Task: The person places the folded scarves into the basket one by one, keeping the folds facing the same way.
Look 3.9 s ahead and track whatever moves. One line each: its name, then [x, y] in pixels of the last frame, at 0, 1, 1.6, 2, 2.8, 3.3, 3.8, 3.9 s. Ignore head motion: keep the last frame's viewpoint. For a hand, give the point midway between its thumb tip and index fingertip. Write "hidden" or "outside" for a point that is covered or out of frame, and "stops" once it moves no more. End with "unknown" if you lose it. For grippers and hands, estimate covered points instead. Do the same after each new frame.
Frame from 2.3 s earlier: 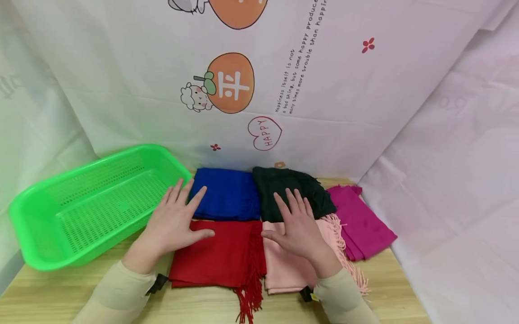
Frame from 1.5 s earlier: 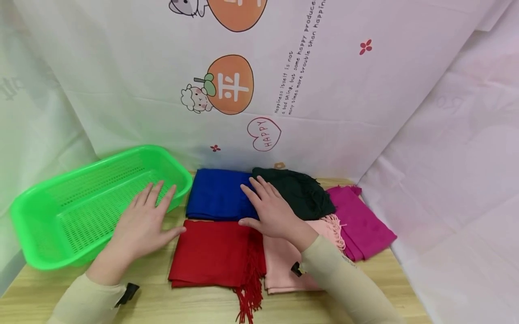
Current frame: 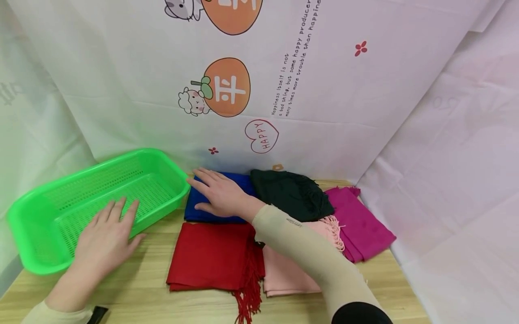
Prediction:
left hand: [146, 219] [140, 224] [138, 223] [136, 222] [135, 223] [133, 225] stops
right hand: [196, 194] [185, 192] [185, 194] [182, 194] [181, 195] [180, 198] [179, 202] [180, 202]

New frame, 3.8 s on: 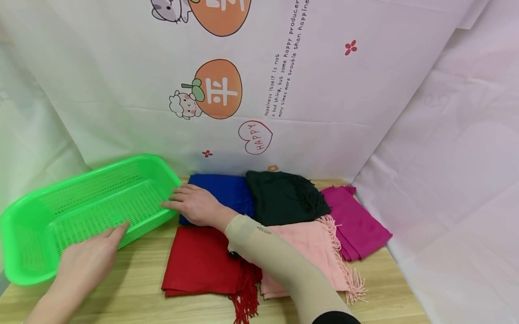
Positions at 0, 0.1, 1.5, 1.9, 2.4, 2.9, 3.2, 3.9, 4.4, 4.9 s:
green plastic basket: [92, 218] [93, 217] [104, 209] [103, 208] [103, 206] [104, 205] [105, 205] [105, 206] stops
left hand: [123, 233] [124, 234] [112, 235] [107, 235] [103, 236] [101, 237] [98, 238] [90, 239] [87, 242] [93, 242]
right hand: [173, 206] [173, 207] [168, 220] [167, 222] [164, 226] [161, 228] [160, 231] [155, 238] [154, 241] [153, 241]

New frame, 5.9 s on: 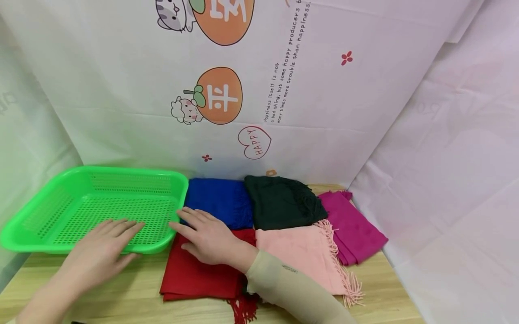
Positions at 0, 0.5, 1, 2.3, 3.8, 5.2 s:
left hand: [147, 240] [166, 242] [178, 241] [203, 245] [214, 258] [197, 262]
right hand: [180, 235] [201, 229] [216, 225] [235, 225] unknown

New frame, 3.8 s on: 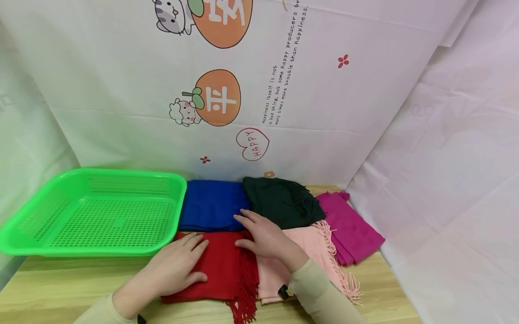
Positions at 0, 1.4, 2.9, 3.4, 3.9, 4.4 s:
left hand: [213, 259] [196, 263] [189, 259] [186, 250] [188, 266] [188, 269]

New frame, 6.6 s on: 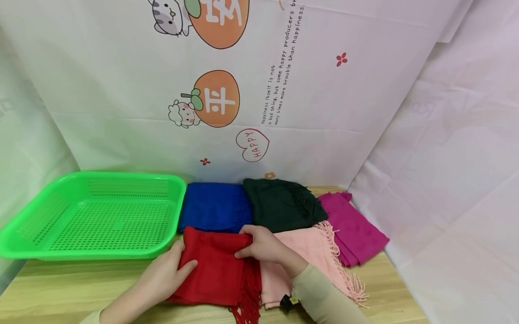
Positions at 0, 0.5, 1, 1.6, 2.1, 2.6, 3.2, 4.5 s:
folded red fringed scarf: [216, 267] [216, 266] [217, 265] [216, 261] [215, 256] [212, 252] [211, 248] [178, 221]
left hand: [197, 256] [199, 255] [201, 256] [200, 252] [196, 249] [193, 246] [190, 241] [151, 211]
right hand: [242, 250] [242, 247] [243, 247] [241, 241] [242, 235] [242, 232] [243, 229] [214, 200]

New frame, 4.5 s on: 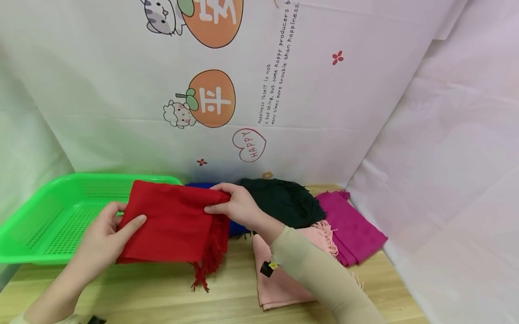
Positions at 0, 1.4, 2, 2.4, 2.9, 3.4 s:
folded red fringed scarf: [174, 223] [137, 206] [125, 206] [119, 207] [115, 210] [115, 215]
left hand: [146, 214] [109, 198] [97, 199] [92, 200] [88, 203] [86, 207]
right hand: [211, 201] [178, 183] [166, 182] [160, 182] [156, 185] [152, 191]

